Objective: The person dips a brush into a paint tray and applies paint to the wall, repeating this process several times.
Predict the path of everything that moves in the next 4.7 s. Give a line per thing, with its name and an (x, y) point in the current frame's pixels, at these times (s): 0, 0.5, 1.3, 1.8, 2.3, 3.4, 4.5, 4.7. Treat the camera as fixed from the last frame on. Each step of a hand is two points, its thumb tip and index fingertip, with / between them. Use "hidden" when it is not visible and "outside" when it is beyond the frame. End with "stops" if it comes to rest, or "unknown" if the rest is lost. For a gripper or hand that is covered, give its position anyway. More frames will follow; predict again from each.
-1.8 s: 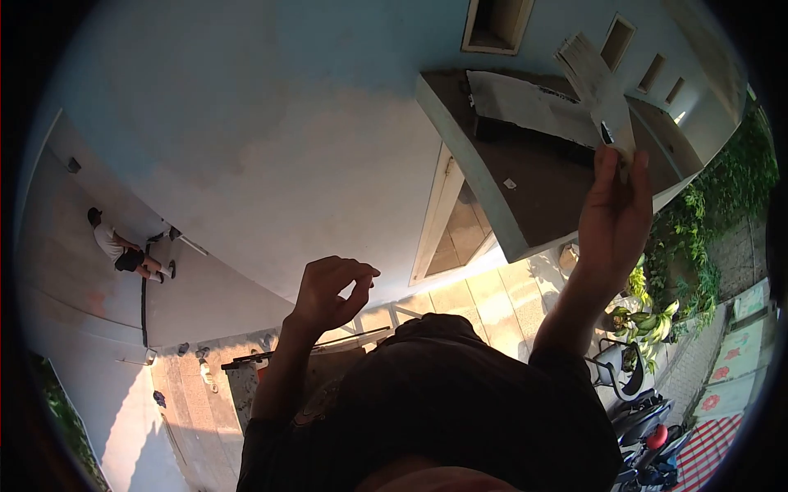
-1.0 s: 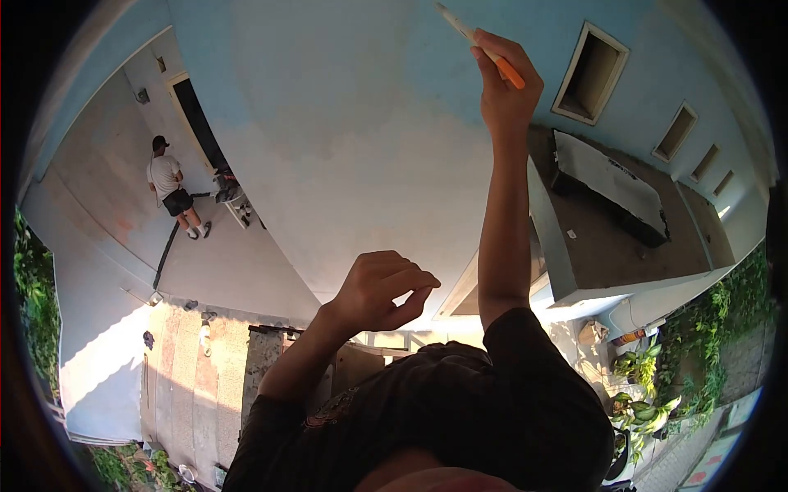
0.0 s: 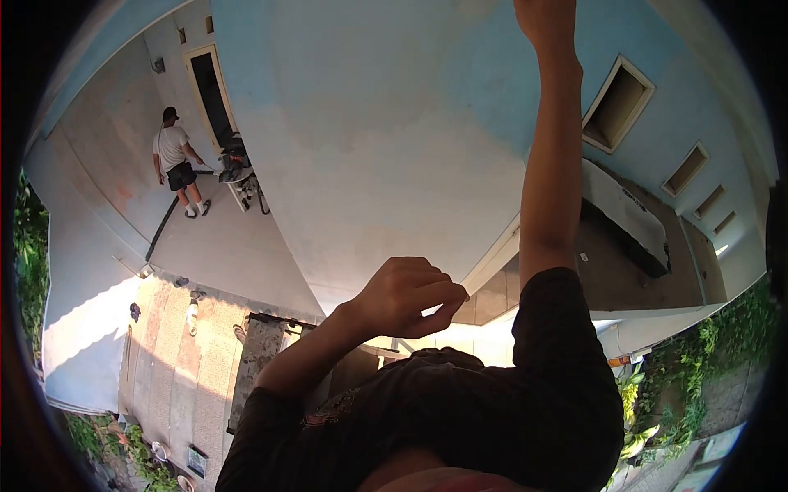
paintbrush with orange-tipped handle: (457, 82) (448, 107) (445, 111) (442, 92) hidden (420, 142) (488, 69) (463, 103)
left hand: (446, 297)/(458, 298) (451, 296)/(456, 296) (456, 307)/(463, 308) (460, 311)/(464, 312) stops
right hand: outside (450, 107)/(446, 110) (450, 111)/(446, 112) (437, 110)/(432, 106) outside (420, 154)/(415, 157) (487, 59)/(483, 60) (463, 118)/(456, 117)

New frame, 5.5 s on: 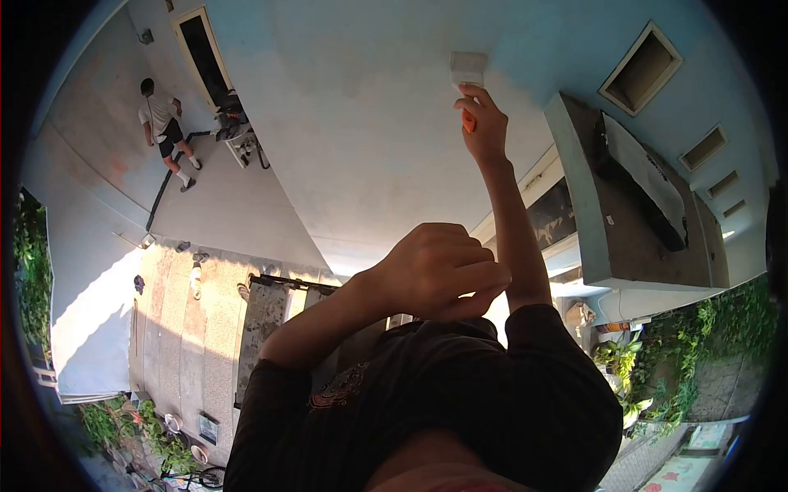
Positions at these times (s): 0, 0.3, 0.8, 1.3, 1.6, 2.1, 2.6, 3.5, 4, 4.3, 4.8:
paintbrush with orange-tipped handle: (468, 90) (489, 51) (463, 104) (394, 86) (382, 94) (365, 83) (356, 21) (470, 210) (458, 195) (458, 201) (537, 260)
left hand: (488, 280)/(497, 280) (490, 284)/(499, 284) (491, 283)/(501, 282) (495, 287)/(502, 287) (496, 290)/(501, 289) (494, 284)/(498, 280) (494, 290)/(498, 284) (478, 259)/(486, 258) (382, 261)/(383, 259) (381, 266)/(377, 261) (414, 281)/(412, 267)
right hand: (464, 106)/(460, 104) (494, 53)/(489, 49) (460, 118)/(455, 114) (387, 107)/(381, 106) (385, 96)/(378, 96) (361, 101)/(352, 101) (357, 23)/(348, 22) (471, 215)/(477, 208) (468, 197)/(469, 192) (468, 209)/(472, 199) (535, 286)/(557, 270)

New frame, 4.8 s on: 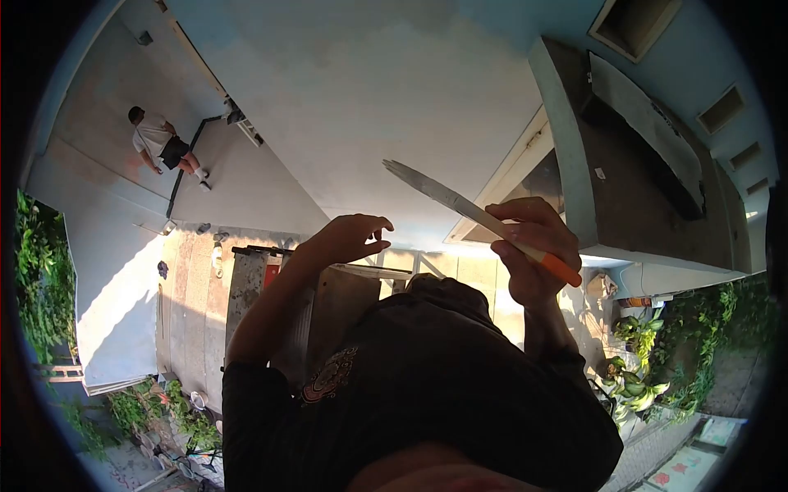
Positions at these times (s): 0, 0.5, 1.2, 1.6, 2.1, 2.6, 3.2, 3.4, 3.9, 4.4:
paintbrush with orange-tipped handle: (480, 218) (729, 156) (695, 126) (702, 126) (687, 117) (685, 120) (686, 141) (706, 153) (707, 180) (607, 96)
left hand: (387, 245)/(387, 231) (459, 247)/(467, 231) (445, 229)/(452, 220) (443, 228)/(449, 220) (441, 231)/(448, 222) (440, 233)/(448, 225) (440, 236)/(447, 224) (440, 237)/(448, 227) (425, 224)/(434, 221) (369, 206)/(380, 206)
right hand: (481, 249)/(504, 230) (744, 174)/(755, 165) (696, 108)/(699, 113) (710, 106)/(710, 110) (698, 99)/(696, 102) (690, 110)/(692, 108) (689, 141)/(692, 135) (713, 151)/(719, 155) (723, 222)/(720, 214) (647, 158)/(636, 134)

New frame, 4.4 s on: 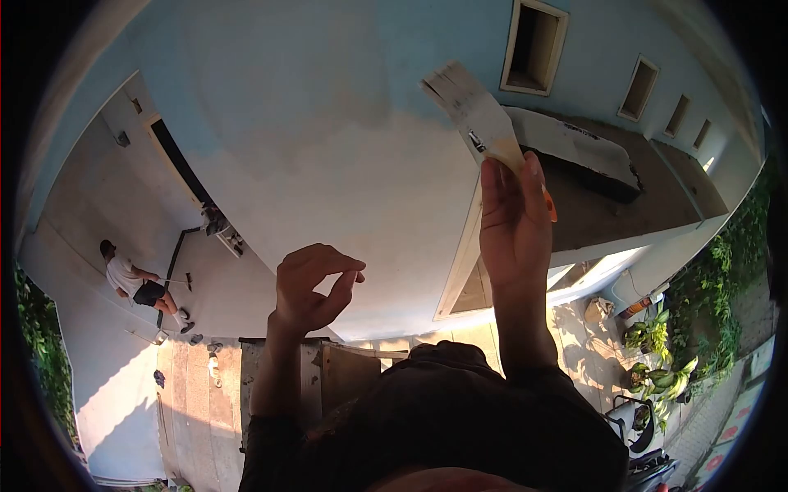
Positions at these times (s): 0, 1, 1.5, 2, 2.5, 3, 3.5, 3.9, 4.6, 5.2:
paintbrush with orange-tipped handle: (496, 141) hidden hidden outside (399, 1) (396, 9) (383, 54) (372, 15) outside outside
left hand: (352, 270)/(360, 267) (322, 267)/(326, 263) (344, 265)/(344, 265) (348, 258)/(346, 258) (375, 263)/(377, 260) (400, 238)/(401, 227) (390, 238)/(383, 229) (391, 235)/(385, 227) (393, 237)/(387, 229) (401, 247)/(399, 234)
right hand: (539, 170)/(526, 157) outside outside outside outside (394, 5)/(394, 4) (386, 49)/(383, 49) outside outside outside

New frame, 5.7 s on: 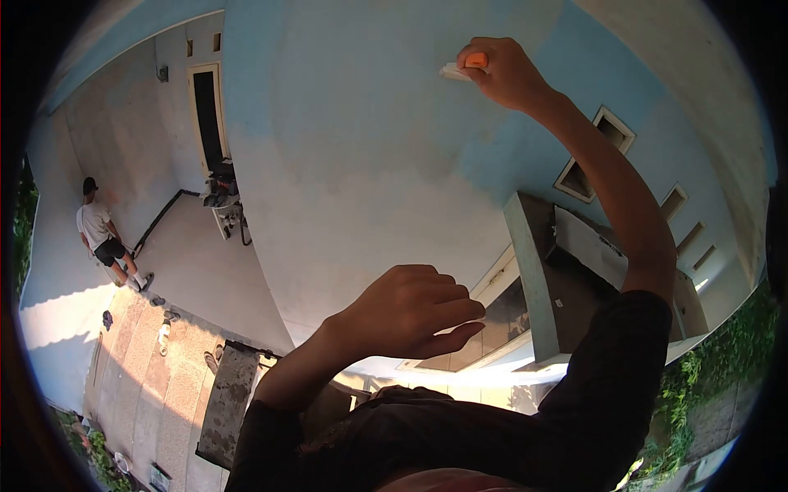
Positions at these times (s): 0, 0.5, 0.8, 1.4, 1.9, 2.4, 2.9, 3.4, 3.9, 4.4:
paintbrush with orange-tipped handle: (464, 66) (529, 4) (497, 27) outside outside outside outside (496, 31) (491, 1) outside
left hand: (468, 327)/(475, 316) (469, 327)/(476, 318) (471, 329)/(477, 319) (476, 334)/(480, 323) (476, 335)/(481, 325) (482, 341)/(477, 332) (488, 346)/(481, 337) (487, 351)/(477, 342) (489, 349)/(479, 340) (491, 346)/(481, 337)
right hand: (469, 60)/(466, 58) (516, 5)/(519, 4) (499, 23)/(500, 21) outside outside outside outside (499, 23)/(497, 22) (495, 3)/(491, 0) outside

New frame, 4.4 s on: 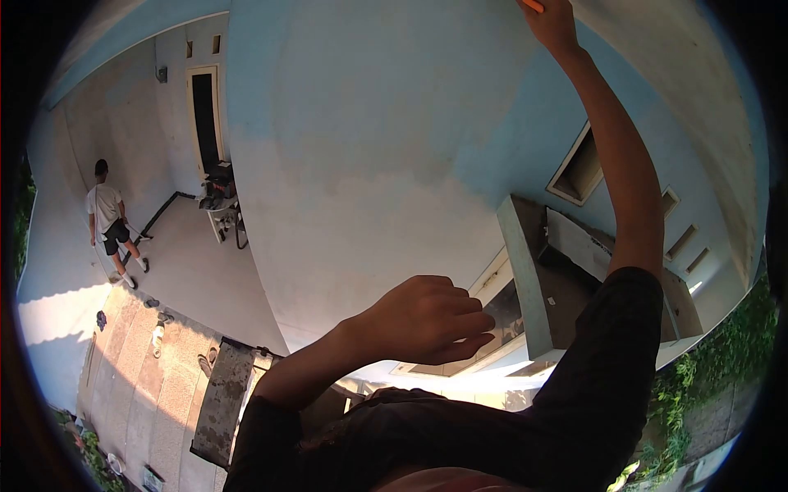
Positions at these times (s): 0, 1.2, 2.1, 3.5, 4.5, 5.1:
paintbrush with orange-tipped handle: (531, 4) (564, 53) (488, 161) (457, 167) (505, 130) (521, 129)
right hand: outside (565, 54)/(565, 52) (495, 152)/(493, 149) (462, 172)/(457, 170) (511, 128)/(508, 125) (525, 134)/(522, 132)

